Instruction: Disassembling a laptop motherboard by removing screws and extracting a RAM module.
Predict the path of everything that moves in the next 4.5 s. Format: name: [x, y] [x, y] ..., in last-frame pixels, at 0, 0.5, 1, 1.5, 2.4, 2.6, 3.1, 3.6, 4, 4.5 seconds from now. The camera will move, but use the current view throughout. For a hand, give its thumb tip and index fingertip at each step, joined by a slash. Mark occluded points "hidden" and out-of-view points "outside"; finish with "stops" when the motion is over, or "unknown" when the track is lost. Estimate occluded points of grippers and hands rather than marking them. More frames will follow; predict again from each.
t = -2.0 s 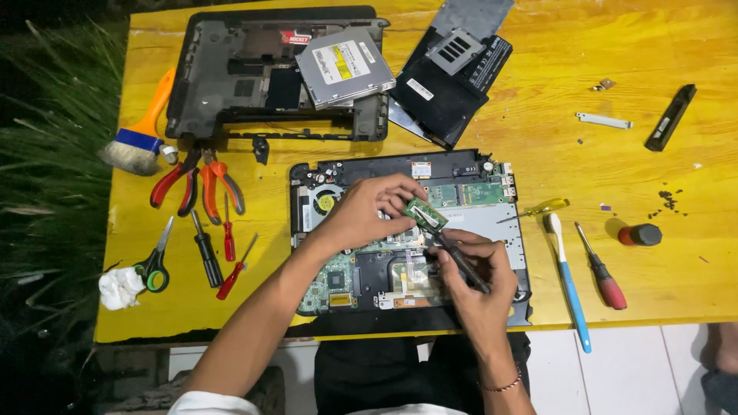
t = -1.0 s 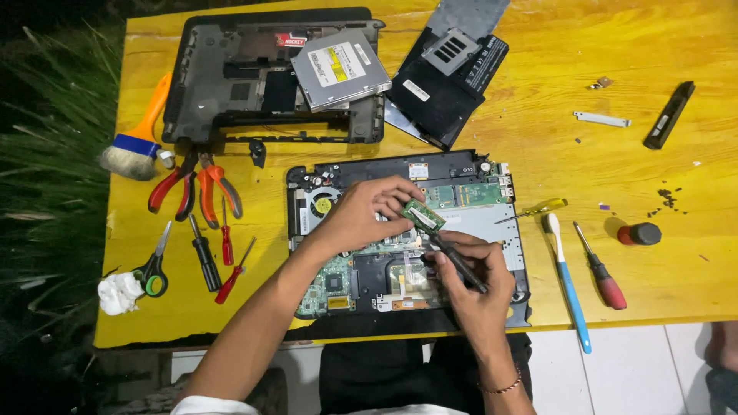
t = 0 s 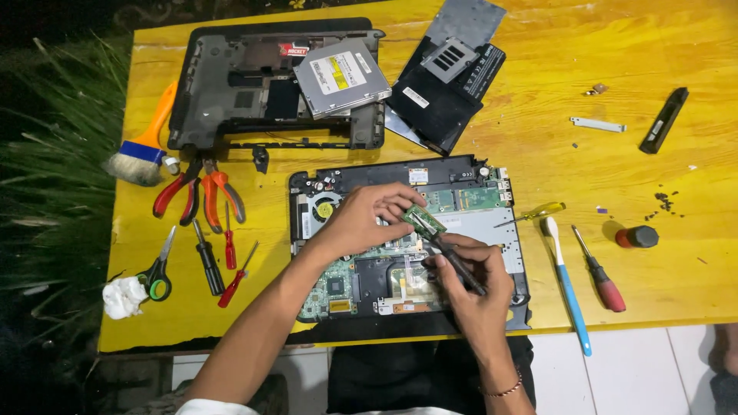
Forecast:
green RAM module: [424, 222] [423, 223] [424, 223] [423, 221] [422, 222] [423, 217] [421, 222] [431, 237] [432, 241] [417, 216]
black-handled screwdriver: [452, 258] [455, 255] [463, 255] [464, 259] [466, 255] [475, 251] [485, 240] [476, 239] [476, 238] [485, 246]
left hand: [413, 230]/[424, 205] [413, 231]/[426, 203] [414, 231]/[425, 204] [412, 231]/[422, 205] [413, 231]/[424, 205] [411, 227]/[419, 199] [409, 230]/[415, 199] [417, 250]/[424, 218] [432, 253]/[442, 233] [414, 215]/[420, 209]
right hand: [439, 260]/[455, 258] [440, 261]/[455, 256] [450, 257]/[466, 255] [450, 256]/[466, 259] [456, 254]/[470, 259] [473, 252]/[479, 250] [460, 247]/[464, 234] [437, 255]/[456, 229] [439, 252]/[456, 229] [477, 253]/[479, 229]

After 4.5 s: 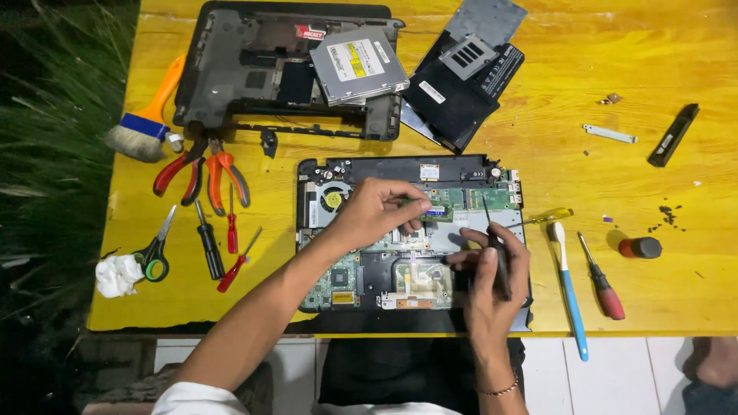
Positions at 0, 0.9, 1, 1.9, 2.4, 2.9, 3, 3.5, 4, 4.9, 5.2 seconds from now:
green RAM module: [429, 211] [425, 202] [425, 201] [425, 202] [426, 202] [427, 202] [426, 201] [423, 197] [424, 197] [422, 194] [429, 202]
black-handled screwdriver: [497, 246] [465, 257] [464, 255] [457, 251] [460, 250] [459, 250] [457, 251] [466, 256] [463, 252] [476, 252] [487, 245]
left hand: [426, 210]/[432, 205] [423, 208]/[430, 187] [421, 208]/[429, 187] [414, 210]/[429, 188] [414, 212]/[429, 188] [415, 213]/[430, 186] [416, 212]/[430, 186] [423, 217]/[431, 176] [424, 217]/[432, 175] [424, 217]/[428, 172] [429, 221]/[440, 182]
right hand: [490, 252]/[491, 229] [458, 257]/[461, 247] [456, 258]/[461, 245] [447, 256]/[452, 241] [451, 254]/[455, 239] [450, 255]/[453, 239] [447, 257]/[451, 239] [461, 256]/[461, 250] [457, 255]/[458, 247] [472, 252]/[476, 246] [482, 253]/[488, 232]

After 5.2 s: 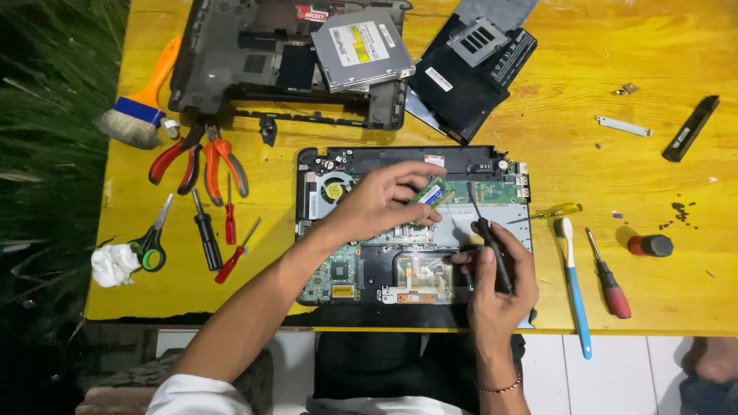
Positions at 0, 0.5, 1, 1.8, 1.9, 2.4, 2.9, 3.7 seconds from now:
green RAM module: [432, 195] [423, 195] [423, 198] [423, 197] [423, 198] [423, 197] [422, 199] [416, 188]
black-handled screwdriver: [492, 241] [470, 244] [462, 239] [468, 238] [467, 240] [465, 238] [463, 239] [473, 237]
left hand: [432, 215]/[444, 175] [428, 209]/[441, 189] [431, 211]/[446, 192] [429, 210]/[445, 191] [430, 211]/[445, 191] [430, 211]/[445, 192] [427, 214]/[442, 188] [420, 190]/[422, 171]
right hand: [487, 250]/[493, 227] [463, 251]/[471, 232] [456, 247]/[463, 228] [462, 245]/[469, 225] [462, 246]/[468, 226] [459, 246]/[465, 226] [457, 244]/[461, 224] [474, 244]/[469, 226]

